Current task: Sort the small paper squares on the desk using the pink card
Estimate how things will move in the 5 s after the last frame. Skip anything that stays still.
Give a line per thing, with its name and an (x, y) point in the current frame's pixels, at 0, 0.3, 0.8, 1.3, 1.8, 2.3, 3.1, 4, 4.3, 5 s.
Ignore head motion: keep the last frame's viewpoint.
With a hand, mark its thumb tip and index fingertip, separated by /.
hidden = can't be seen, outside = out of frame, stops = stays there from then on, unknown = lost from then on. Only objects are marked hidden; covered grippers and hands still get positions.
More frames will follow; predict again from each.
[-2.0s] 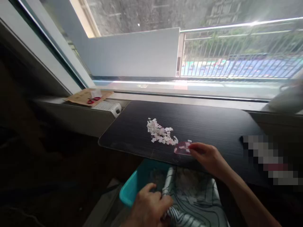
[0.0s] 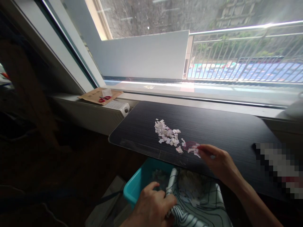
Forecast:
translucent pink card: (192, 148) (185, 146) (183, 153) (182, 154) (205, 159) (218, 157) (208, 144) (211, 149) (212, 162) (214, 163)
teal plastic bin with striped cloth: (173, 194) (173, 194) (168, 194) (175, 195) (171, 199) (171, 197) (172, 197) (176, 198) (178, 198) (179, 200)
left hand: (172, 216)/(171, 208) (172, 218)/(171, 210) (164, 216)/(165, 207) (176, 217)/(173, 206) outside/(168, 214) (167, 226)/(166, 222) (174, 219)/(166, 220) (175, 220)/(173, 221) (176, 221)/(175, 223) (177, 223)/(177, 223)
right hand: (200, 152)/(196, 151) (194, 148)/(191, 148) (191, 157)/(189, 157) (188, 159)/(186, 158) (216, 165)/(210, 160) (229, 165)/(224, 160) (216, 147)/(212, 145) (222, 156)/(217, 153) (224, 166)/(219, 163) (226, 167)/(220, 164)

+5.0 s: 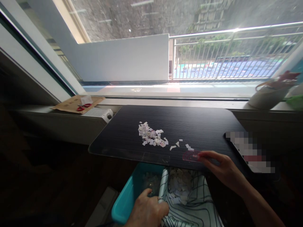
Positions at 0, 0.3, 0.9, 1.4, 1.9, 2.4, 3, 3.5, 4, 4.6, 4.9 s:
translucent pink card: (191, 156) (179, 144) (181, 148) (182, 157) (184, 156) (202, 146) (197, 155) (197, 144) (193, 144) (191, 141) (188, 146)
teal plastic bin with striped cloth: (164, 197) (162, 196) (158, 196) (157, 197) (157, 197) (163, 197) (166, 198) stops
left hand: (163, 220)/(162, 220) (160, 222)/(159, 221) (157, 224)/(156, 220) outside/(155, 223) (159, 226)/(158, 221) outside/(162, 224) outside/(165, 226) outside/(166, 226) outside/(166, 225) outside/(169, 225) outside/(163, 221)
right hand: (200, 158)/(197, 157) (187, 146)/(183, 144) (188, 150)/(185, 149) (189, 157)/(186, 157) (191, 158)/(188, 157) (209, 150)/(207, 148) (204, 157)/(202, 158) (203, 148)/(201, 146) (199, 147)/(197, 146) (197, 143)/(195, 143) (194, 147)/(192, 147)

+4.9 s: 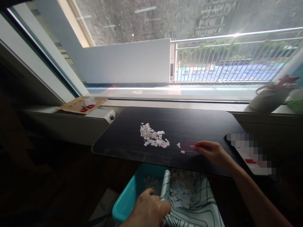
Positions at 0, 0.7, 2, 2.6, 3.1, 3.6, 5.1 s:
translucent pink card: (189, 147) (186, 147) (195, 163) (169, 142) (173, 141) (164, 148) (177, 140)
teal plastic bin with striped cloth: (166, 199) (165, 198) (162, 201) (149, 195) (157, 195) (161, 195) (153, 195)
left hand: outside/(164, 221) outside/(162, 226) (166, 224)/(158, 226) (150, 221)/(142, 223) (156, 219)/(151, 219) (157, 218)/(155, 216) (151, 220)/(149, 217)
right hand: (195, 148)/(193, 148) (193, 149)/(191, 149) (202, 165)/(200, 166) (174, 144)/(172, 143) (177, 143)/(176, 142) (169, 150)/(167, 149) (180, 142)/(180, 141)

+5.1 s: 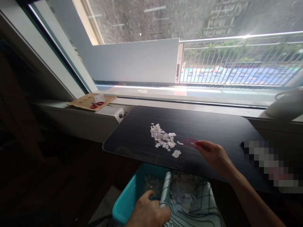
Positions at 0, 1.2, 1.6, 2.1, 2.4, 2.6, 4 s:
translucent pink card: (191, 143) (190, 149) (187, 149) (186, 152) (194, 147) (187, 153) (176, 150)
teal plastic bin with striped cloth: (165, 199) (166, 200) (166, 200) (168, 201) (171, 201) (176, 203) (174, 200)
left hand: (164, 225)/(162, 223) outside/(163, 225) outside/(163, 226) outside/(164, 225) outside/(167, 226) outside outside/(170, 225)
right hand: (195, 146)/(193, 145) (196, 151)/(194, 150) (195, 151)/(191, 150) (194, 154)/(191, 155) (199, 150)/(196, 150) (195, 155)/(192, 156) (183, 152)/(181, 152)

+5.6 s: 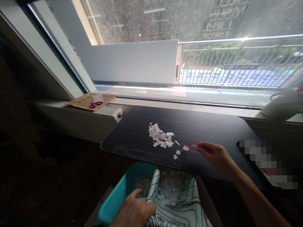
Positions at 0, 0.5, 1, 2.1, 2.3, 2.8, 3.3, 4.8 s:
translucent pink card: (192, 146) (185, 149) (190, 148) (191, 151) (190, 159) (192, 155) (190, 151) (196, 163)
teal plastic bin with striped cloth: hidden hidden (155, 198) (161, 198) stops
right hand: (199, 149)/(196, 149) (193, 150)/(190, 151) (196, 149)/(194, 150) (198, 153)/(195, 154) (197, 159)/(195, 162) (199, 157)/(196, 158) (197, 154)/(195, 155) (204, 164)/(202, 165)

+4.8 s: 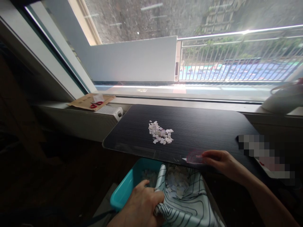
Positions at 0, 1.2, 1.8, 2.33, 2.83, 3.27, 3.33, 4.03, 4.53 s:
translucent pink card: (195, 158) (169, 130) (179, 131) (183, 138) (192, 138) (194, 142) (195, 142) (186, 152) (184, 155)
teal plastic bin with striped cloth: (160, 191) (156, 187) (158, 186) (158, 186) hidden hidden hidden (184, 193) (185, 193)
left hand: (159, 216)/(159, 215) (155, 205)/(151, 206) (158, 205)/(155, 205) (160, 203)/(152, 204) unknown
right hand: (202, 158)/(201, 159) (176, 132)/(174, 133) (185, 134)/(183, 134) (189, 138)/(186, 138) (199, 142)/(196, 142) (201, 144)/(198, 144) (202, 144)/(198, 144) (193, 153)/(190, 153) (191, 159)/(187, 159)

